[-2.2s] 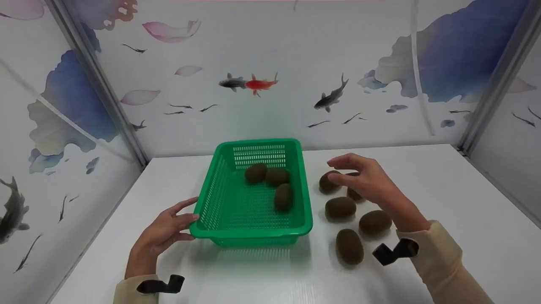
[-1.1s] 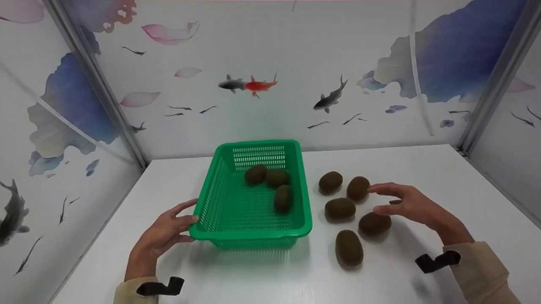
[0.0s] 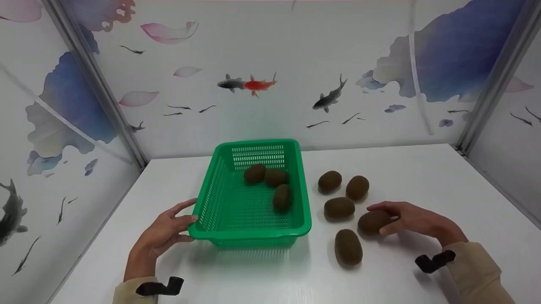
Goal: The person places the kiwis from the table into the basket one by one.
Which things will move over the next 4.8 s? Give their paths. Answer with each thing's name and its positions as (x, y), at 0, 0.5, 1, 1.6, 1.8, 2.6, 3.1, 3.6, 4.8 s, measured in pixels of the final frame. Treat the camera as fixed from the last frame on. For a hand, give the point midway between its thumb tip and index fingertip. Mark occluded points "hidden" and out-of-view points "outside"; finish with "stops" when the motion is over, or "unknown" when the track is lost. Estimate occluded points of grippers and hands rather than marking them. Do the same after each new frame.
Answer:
brown kiwi: (374, 222) (373, 221) (370, 213) (361, 197) (358, 192) (344, 178) (331, 172) (315, 161) (282, 164)
right hand: (376, 221) (377, 221) (373, 213) (365, 197) (362, 193) (348, 178) (336, 172) (321, 163) (287, 166)

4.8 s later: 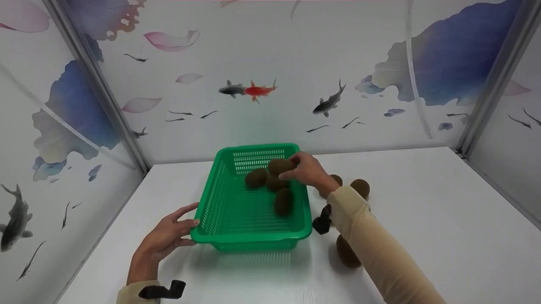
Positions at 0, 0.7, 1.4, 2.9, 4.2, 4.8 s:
brown kiwi: (282, 168) (270, 171) (264, 178) (247, 190) stops
right hand: (288, 170) (278, 171) (272, 184) (287, 170) (340, 185) (348, 189)

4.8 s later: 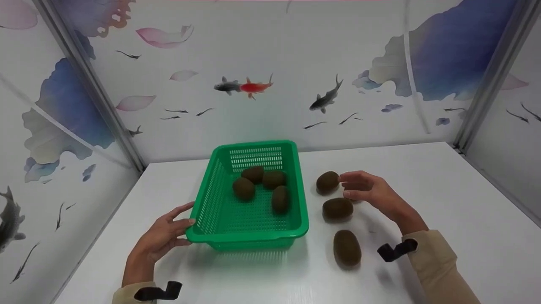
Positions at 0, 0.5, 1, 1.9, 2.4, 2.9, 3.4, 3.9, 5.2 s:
brown kiwi: (337, 209) (337, 209) (336, 207) (335, 209) (337, 200) (335, 193) (339, 177) (334, 164) (291, 156)
right hand: (345, 186) (345, 195) (343, 203) (341, 208) (343, 200) (341, 193) (345, 177) (340, 163) (297, 157)

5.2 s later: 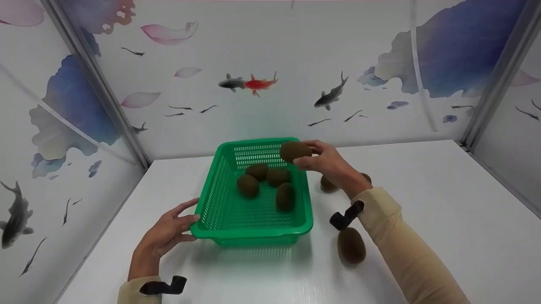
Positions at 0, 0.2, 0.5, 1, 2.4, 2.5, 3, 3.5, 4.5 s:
brown kiwi: (296, 153) (290, 154) (287, 158) (274, 167) (267, 186) stops
right hand: (301, 154) (296, 155) (294, 159) (281, 166) (275, 180) (275, 180) (283, 156) (308, 150) (350, 159)

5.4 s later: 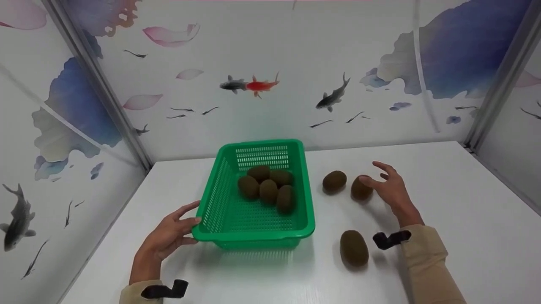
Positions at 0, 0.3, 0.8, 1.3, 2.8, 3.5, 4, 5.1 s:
brown kiwi: (362, 188) (362, 188) (363, 188) (364, 188) (348, 169) (336, 167) (322, 158) (280, 164)
right hand: (369, 170) (369, 174) (365, 181) (366, 183) (351, 167) (339, 166) (324, 158) (282, 163)

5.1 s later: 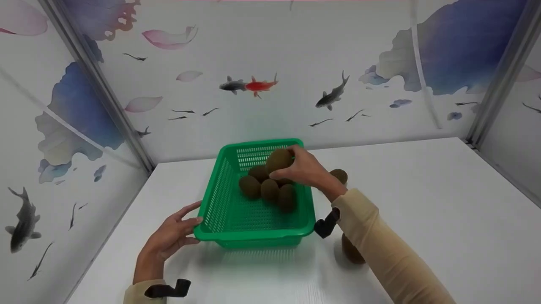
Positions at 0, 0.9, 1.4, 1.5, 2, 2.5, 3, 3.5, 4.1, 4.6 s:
brown kiwi: (280, 163) (256, 170) (250, 185) (250, 185) (247, 204) (239, 201) stops
right hand: (282, 162) (258, 168) (254, 190) (253, 192) (253, 194) (262, 179) (280, 163) (309, 145) (331, 157) (339, 167)

